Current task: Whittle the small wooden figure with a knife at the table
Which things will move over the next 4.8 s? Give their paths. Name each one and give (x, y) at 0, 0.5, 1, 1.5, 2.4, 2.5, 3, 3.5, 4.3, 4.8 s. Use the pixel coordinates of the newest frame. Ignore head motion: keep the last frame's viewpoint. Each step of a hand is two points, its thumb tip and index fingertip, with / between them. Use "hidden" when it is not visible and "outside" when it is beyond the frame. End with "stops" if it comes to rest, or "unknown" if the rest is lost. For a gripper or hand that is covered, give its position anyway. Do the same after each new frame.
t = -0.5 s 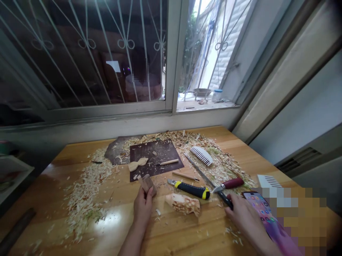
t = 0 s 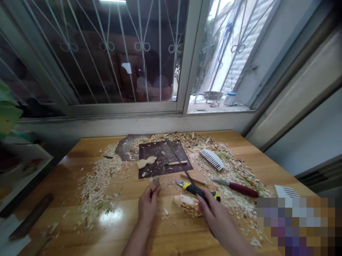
small flat wooden figure block: (154, 185) (153, 186) (153, 185) (154, 185) (156, 185) (155, 185) (153, 177) stops
narrow hand saw with black handle: (190, 178) (156, 182) (154, 186) (156, 183) (159, 185) (158, 185) (154, 179) (157, 184) (157, 189) (162, 201)
left hand: (157, 188)/(158, 185) (156, 190)/(158, 186) (162, 182)/(163, 183) (163, 185)/(164, 186) (164, 185)/(164, 190) (163, 184)/(164, 187) (163, 174)/(162, 178) (166, 177)/(163, 183) unknown
right hand: (201, 197)/(196, 190) (165, 201)/(158, 181) (164, 205)/(155, 186) (165, 202)/(158, 182) (167, 204)/(161, 184) (165, 203)/(159, 184) (162, 191)/(155, 176) (164, 198)/(158, 180) (165, 199)/(159, 182) (173, 219)/(166, 198)

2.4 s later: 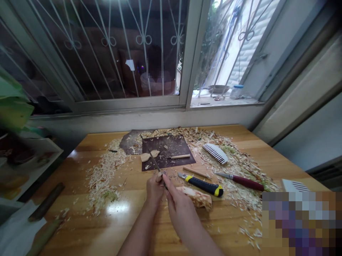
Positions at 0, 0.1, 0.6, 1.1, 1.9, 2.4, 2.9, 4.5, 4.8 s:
small flat wooden figure block: (159, 177) (157, 177) (156, 169) (157, 172) (156, 171) (155, 170) (148, 166) (148, 166) (154, 168)
narrow hand saw with black handle: (161, 174) (160, 175) (157, 170) (159, 174) (160, 177) (167, 189) (167, 187) (161, 190) (168, 192)
left hand: (166, 177)/(166, 182) (166, 176)/(166, 179) (165, 166)/(165, 171) (169, 169)/(166, 175) unknown
right hand: (169, 194)/(163, 175) (167, 193)/(161, 175) (165, 182)/(157, 168) (166, 188)/(160, 172) (167, 189)/(161, 173) (175, 208)/(168, 188) (177, 205)/(169, 186) (172, 211)/(163, 191) (177, 207)/(168, 188)

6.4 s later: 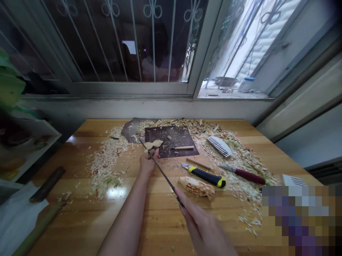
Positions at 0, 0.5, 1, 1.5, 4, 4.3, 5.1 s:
narrow hand saw with black handle: (172, 186) (158, 157) (172, 179) (177, 187) (182, 195) (175, 184) (178, 183)
left hand: (159, 149)/(158, 157) (165, 156)/(163, 156) (159, 150)/(158, 156) (165, 154)/(162, 160) (158, 150)/(158, 156) (162, 152)/(161, 158) (162, 153)/(162, 160)
right hand: (184, 210)/(175, 188) (166, 170)/(160, 157) (184, 196)/(174, 178) (189, 207)/(179, 185) (204, 226)/(189, 197) (186, 205)/(176, 184) (191, 199)/(179, 178)

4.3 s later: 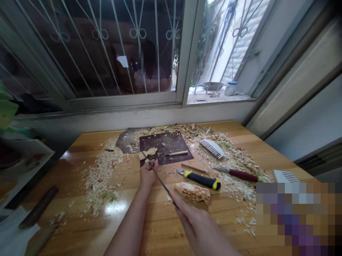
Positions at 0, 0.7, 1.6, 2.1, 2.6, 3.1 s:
small flat wooden figure block: (149, 165) (148, 166) (148, 167) (147, 166) (147, 165) (155, 171)
narrow hand saw with black handle: (169, 192) (170, 191) (162, 164) (161, 178) (160, 195) (159, 172)
left hand: (156, 161)/(156, 167) (156, 162)/(157, 168) (157, 164)/(156, 170) (156, 162)/(157, 168) (156, 160)/(157, 168) (164, 169)/(162, 172)
right hand: (181, 213)/(170, 192) (183, 206)/(172, 185) (165, 173)/(160, 160) unknown

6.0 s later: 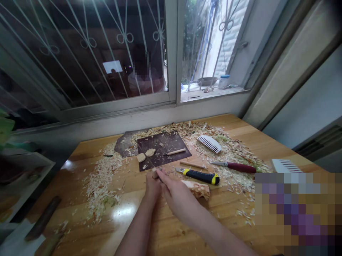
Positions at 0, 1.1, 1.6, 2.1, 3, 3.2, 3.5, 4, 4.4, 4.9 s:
small flat wooden figure block: (156, 175) hidden (147, 171) (141, 167) (150, 166) (155, 162) (156, 157) stops
narrow hand saw with black handle: (158, 173) (149, 168) (148, 167) (173, 159) (203, 154) stops
right hand: (164, 184)/(156, 170) (156, 193)/(149, 174) (156, 192)/(151, 173) (177, 171)/(176, 157) (184, 158)/(180, 153) (163, 154)/(158, 146) (163, 148)/(157, 143) (165, 152)/(157, 146) (164, 152)/(156, 145) (163, 149)/(161, 136)

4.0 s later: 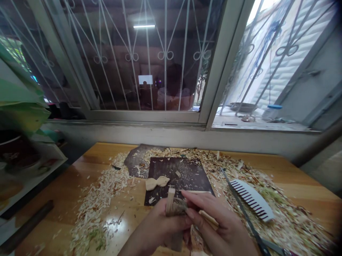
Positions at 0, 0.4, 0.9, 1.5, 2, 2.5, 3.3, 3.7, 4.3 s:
small flat wooden figure block: (175, 213) (175, 213) (176, 211) (177, 197) (176, 197) (169, 202) (158, 193) (160, 191) (169, 193)
yellow and black utility knife: (227, 251) (227, 251) (227, 251) (227, 251) (227, 251) (227, 251) (221, 242) (219, 228) (194, 209)
left hand: (195, 218)/(194, 224) (191, 217)/(189, 226) (198, 209)/(199, 200) (178, 208)/(173, 183) (182, 210)/(173, 204) (178, 214)/(175, 202) (167, 194)/(162, 201) (168, 195)/(163, 203) (178, 195)/(180, 194)
right hand: (191, 211)/(180, 195) (190, 212)/(179, 193) (188, 202)/(186, 175) (192, 193)/(183, 181) (193, 188)/(188, 181) (182, 191)/(178, 182) (212, 238)/(208, 229) (214, 203)/(208, 197) (192, 203)/(181, 197)

